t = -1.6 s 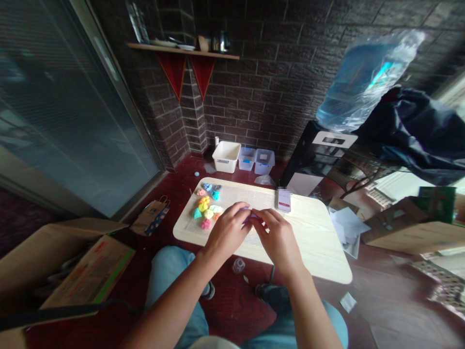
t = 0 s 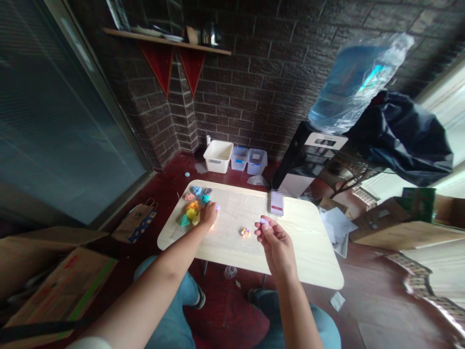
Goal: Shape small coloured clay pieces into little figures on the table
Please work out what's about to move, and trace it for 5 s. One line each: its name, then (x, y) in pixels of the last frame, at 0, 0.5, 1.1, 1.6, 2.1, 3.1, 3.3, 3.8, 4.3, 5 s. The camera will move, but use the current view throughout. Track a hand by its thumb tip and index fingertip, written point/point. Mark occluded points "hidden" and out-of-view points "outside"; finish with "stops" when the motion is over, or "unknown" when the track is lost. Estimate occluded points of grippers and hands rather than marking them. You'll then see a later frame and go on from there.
small purple clay ball: (264, 225) (248, 226) hidden hidden hidden hidden hidden hidden hidden hidden
left hand: (221, 209)/(218, 204) (239, 206)/(250, 212) (238, 215)/(261, 214) (223, 222)/(251, 209) (222, 227)/(241, 209) (203, 240)/(229, 211) (229, 233)/(258, 222) (244, 235)/(261, 221) (245, 227)/(265, 214) (256, 237)/(266, 222)
right hand: (263, 224)/(262, 219) (252, 230)/(247, 223) (232, 229)/(237, 202) (224, 236)/(231, 204) (224, 247)/(229, 215) (208, 254)/(215, 218) (223, 239)/(230, 209) (231, 236)/(236, 205) (236, 235)/(241, 204) (253, 226)/(256, 201)

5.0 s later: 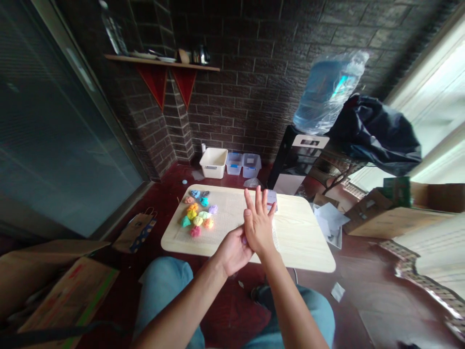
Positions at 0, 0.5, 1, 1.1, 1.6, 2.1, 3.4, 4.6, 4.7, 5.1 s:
right hand: (246, 209)/(247, 190) (223, 227)/(229, 200) (227, 223)/(234, 197) (233, 217)/(240, 193) (240, 211)/(245, 188) (233, 218)/(236, 195) (234, 219)/(239, 197) (255, 205)/(252, 189) (259, 206)/(253, 192) (231, 228)/(235, 201)

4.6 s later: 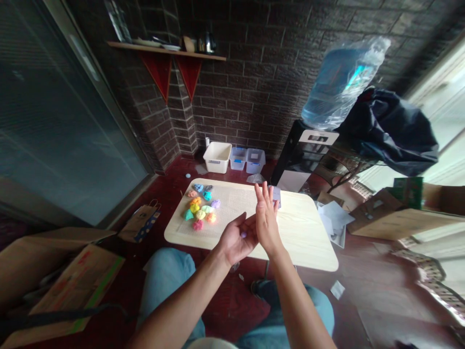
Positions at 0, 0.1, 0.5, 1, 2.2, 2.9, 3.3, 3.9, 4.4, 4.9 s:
small purple clay ball: (243, 235) (243, 233) hidden hidden hidden (243, 230) (246, 231) (273, 218) (280, 223) (281, 223)
left hand: (250, 214)/(261, 210) (248, 211)/(262, 209) (243, 205)/(258, 197) (235, 202)/(252, 194) (225, 204)/(238, 188) (242, 209)/(259, 206) (245, 207)/(262, 206) (244, 200)/(250, 202) (249, 220)/(246, 217) (250, 222)/(247, 219)
right hand: (260, 202)/(257, 185) (264, 202)/(259, 188) (235, 224)/(240, 197) (230, 225)/(232, 198) (223, 223)/(224, 196) (258, 224)/(256, 221) (247, 233)/(247, 224) (275, 220)/(273, 220) (282, 225)/(281, 225) (282, 225)/(282, 225)

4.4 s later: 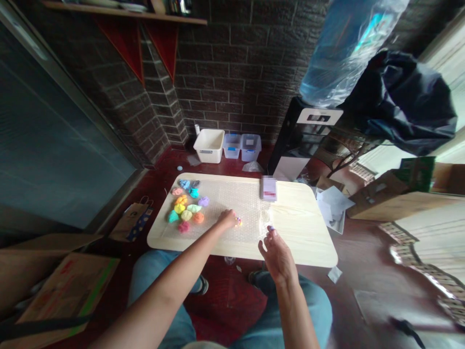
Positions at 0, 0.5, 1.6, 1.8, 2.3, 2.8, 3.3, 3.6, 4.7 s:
small purple clay ball: (270, 229) (271, 228) (250, 226) (247, 230) (243, 236) (243, 243) (245, 249) hidden hidden
ring of multicoloured clay beads: (238, 222) (238, 222) (236, 231) (232, 234) (230, 239) (231, 243) (231, 247) (231, 247) (229, 241)
left hand: (239, 218)/(236, 215) (241, 221)/(238, 217) (240, 234)/(235, 225) (238, 239)/(232, 230) (233, 242)/(229, 230) (236, 246)/(231, 229) (238, 251)/(232, 229) (237, 252)/(231, 229) (236, 242)/(232, 225)
right hand: (272, 232)/(271, 230) (272, 233)/(273, 230) (250, 234)/(250, 225) (247, 237)/(247, 228) (251, 241)/(250, 228) (246, 246)/(249, 237) (251, 242)/(249, 232) (245, 243)/(244, 235) (242, 246)/(246, 232)

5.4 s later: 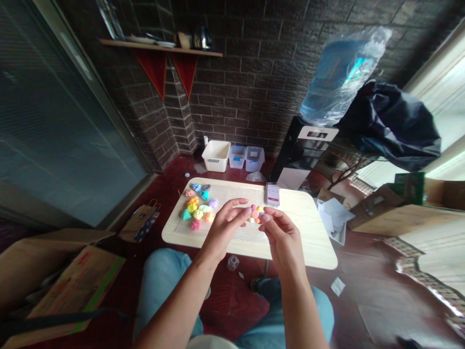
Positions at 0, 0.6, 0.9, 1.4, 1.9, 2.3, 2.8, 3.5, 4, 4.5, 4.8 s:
ring of multicoloured clay beads: (256, 214) (250, 206) (245, 205) (243, 209) (244, 212) (246, 212) (251, 212) (274, 205) (295, 199) (292, 197) (290, 195)
left hand: (250, 209)/(248, 202) (251, 208)/(243, 201) (246, 207)/(237, 198) (245, 212)/(236, 199) (244, 216)/(239, 202) (247, 216)/(238, 201) (247, 214)/(240, 203) (245, 216)/(238, 206) (248, 223)/(242, 217) (244, 217)/(239, 214) (243, 212)/(238, 211)
right hand: (265, 216)/(266, 211) (259, 213)/(262, 210) (259, 213)/(261, 207) (249, 216)/(259, 201) (247, 217)/(257, 200) (248, 217)/(259, 199) (253, 216)/(263, 202) (276, 208)/(282, 200) (299, 195)/(296, 196) unknown

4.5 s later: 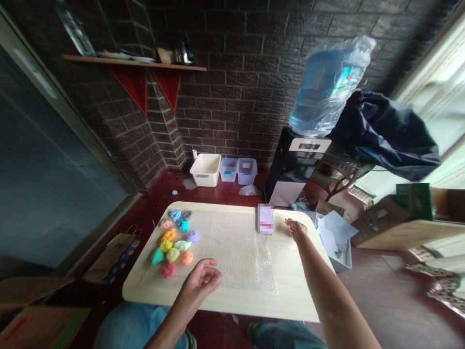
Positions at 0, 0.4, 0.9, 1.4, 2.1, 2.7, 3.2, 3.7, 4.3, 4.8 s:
left hand: (221, 275)/(216, 266) (219, 265)/(215, 260) (218, 263)/(215, 258) (217, 264)/(213, 259) (215, 268)/(212, 262) (212, 274)/(210, 267) (212, 267)/(210, 262) (212, 266)/(210, 261) (212, 265)/(210, 261) (208, 275)/(206, 269)

